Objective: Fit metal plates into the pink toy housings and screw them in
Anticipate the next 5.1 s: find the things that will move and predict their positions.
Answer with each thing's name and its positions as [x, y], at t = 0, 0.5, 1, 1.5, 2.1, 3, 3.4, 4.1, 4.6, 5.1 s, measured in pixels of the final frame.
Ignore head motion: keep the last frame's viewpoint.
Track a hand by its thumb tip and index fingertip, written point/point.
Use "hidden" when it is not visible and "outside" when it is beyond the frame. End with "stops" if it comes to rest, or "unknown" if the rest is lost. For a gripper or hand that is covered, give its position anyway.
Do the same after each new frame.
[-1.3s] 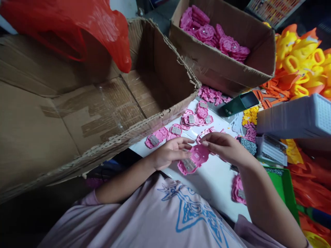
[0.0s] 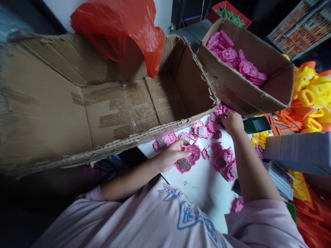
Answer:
pink toy housing with metal plate: [188, 158] [202, 160] [211, 178] [211, 183] [207, 188] [195, 188] [192, 170] [212, 142] [208, 146] [208, 146]
small pink plastic clip: [221, 117] [222, 154] [227, 174] [224, 173] [226, 180] hidden hidden hidden hidden hidden
left hand: [195, 154]/[190, 146] [208, 156]/[209, 149] [220, 172]/[219, 166] [227, 179]/[225, 173] [227, 181]/[222, 183] [221, 182]/[210, 178] [205, 176]/[204, 168] [224, 144]/[223, 137] [179, 148]/[180, 138] [169, 151]/[168, 147]
right hand: [222, 117]/[222, 115] [224, 159]/[226, 152] [222, 183]/[227, 181] [223, 184]/[227, 179] [221, 187]/[232, 185] [211, 198]/[212, 190] [206, 206]/[206, 199] [215, 209]/[213, 203] [233, 210]/[232, 205] [257, 151]/[258, 154]

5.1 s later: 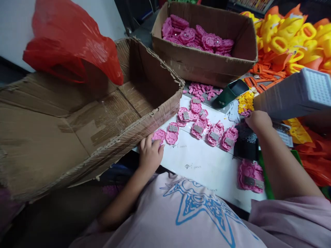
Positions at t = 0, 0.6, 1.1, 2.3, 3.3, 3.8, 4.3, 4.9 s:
pink toy housing with metal plate: [158, 137] [165, 144] [199, 122] [222, 128] [222, 142] [230, 144] [227, 143] [225, 141]
small pink plastic pin: hidden hidden hidden [234, 138] [226, 136] [230, 140] hidden hidden
left hand: [162, 145]/[161, 142] [169, 148]/[164, 134] [200, 126]/[197, 114] [227, 139]/[221, 118] [218, 154]/[224, 134] [220, 156]/[233, 133] [227, 159]/[228, 127] [230, 158]/[227, 134]
right hand: [246, 115]/[249, 117] [247, 118]/[251, 118] [202, 145]/[200, 144] [235, 140]/[239, 137] [228, 137]/[224, 137] [232, 141]/[229, 143] [228, 144]/[227, 139] [207, 100]/[204, 100]

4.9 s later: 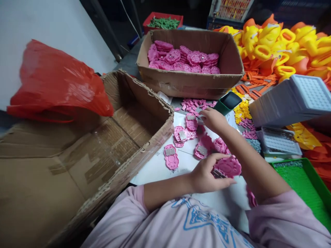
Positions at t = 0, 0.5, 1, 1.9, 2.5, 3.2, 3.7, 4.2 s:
pink toy housing with metal plate: [227, 167] [224, 163] [221, 167] [226, 169] [226, 172] [226, 177] [219, 173] [224, 160]
small pink plastic clip: hidden [205, 112] [236, 157] [225, 158] [225, 162] [223, 162] hidden hidden
left hand: [236, 186]/[228, 156] [235, 182]/[224, 152] [225, 158]/[216, 152] [225, 160]/[223, 159] [223, 161]/[219, 166] [225, 162]/[221, 166] [216, 157]/[214, 166] [217, 151]/[214, 145]
right hand: [202, 117]/[198, 116] [203, 115]/[202, 115] [237, 162]/[237, 155] [230, 166]/[230, 160] [228, 171]/[231, 168] [230, 190]/[242, 168] [241, 194]/[237, 170] [218, 176]/[223, 166]

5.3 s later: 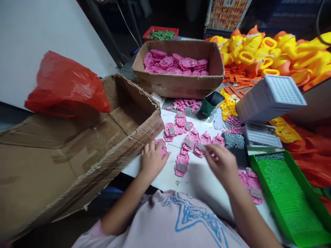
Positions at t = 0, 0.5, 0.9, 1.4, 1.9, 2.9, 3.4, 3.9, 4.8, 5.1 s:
pink toy housing with metal plate: [161, 147] [157, 151] [160, 155] [181, 138] [195, 136] [196, 145] [197, 142] [188, 135] [196, 146] [199, 148]
small pink plastic pin: hidden hidden hidden [216, 131] [210, 138] [207, 141] hidden hidden hidden hidden
left hand: [167, 151]/[161, 141] [162, 157]/[156, 140] [169, 153]/[165, 138] [179, 137]/[176, 131] [193, 138]/[186, 130] [193, 154]/[194, 143] [193, 146]/[190, 136] [187, 142]/[186, 131] [196, 147]/[200, 134] [201, 151]/[200, 136]
right hand: [206, 150]/[204, 147] [232, 123]/[232, 122] unknown

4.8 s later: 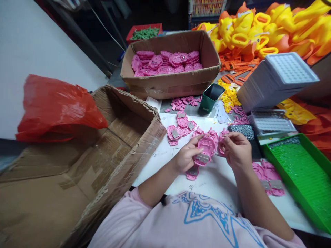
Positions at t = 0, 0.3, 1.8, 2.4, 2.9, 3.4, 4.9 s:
pink toy housing with metal plate: [205, 149] [208, 151] [206, 154] [201, 160] [197, 162] [196, 153] [191, 171]
small pink plastic clip: [222, 138] [219, 139] [204, 145] hidden hidden hidden hidden
left hand: [205, 150]/[206, 135] [211, 153]/[206, 136] [202, 145]/[202, 149] [197, 146]/[199, 151] [196, 146]/[199, 153] [193, 140]/[194, 136] [181, 138]/[171, 127]
right hand: [222, 139]/[226, 140] [217, 146]/[218, 137] [207, 154]/[208, 148] [213, 158]/[215, 145] [208, 157]/[207, 151] [217, 151]/[216, 146] [236, 114]/[236, 113]

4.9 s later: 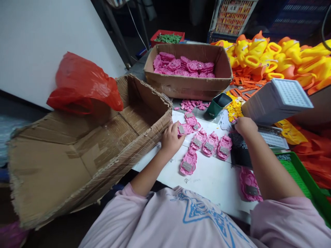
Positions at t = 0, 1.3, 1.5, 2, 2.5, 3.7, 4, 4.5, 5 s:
pink toy housing with metal plate: [184, 130] [200, 132] [203, 138] [203, 139] [205, 141] [206, 144] [206, 146] [207, 151] [207, 147]
small pink plastic pin: hidden [222, 129] [217, 134] [219, 133] hidden [217, 133] hidden hidden hidden
left hand: [186, 134]/[179, 122] [201, 138]/[196, 126] [204, 143]/[199, 129] [204, 145]/[200, 130] [206, 147]/[203, 133] [208, 150]/[206, 135] [207, 152]/[207, 139] [207, 160]/[208, 146] [209, 153]/[207, 141]
right hand: [238, 124]/[238, 124] [223, 130]/[219, 130] [219, 134]/[215, 137] [220, 136]/[218, 133] unknown

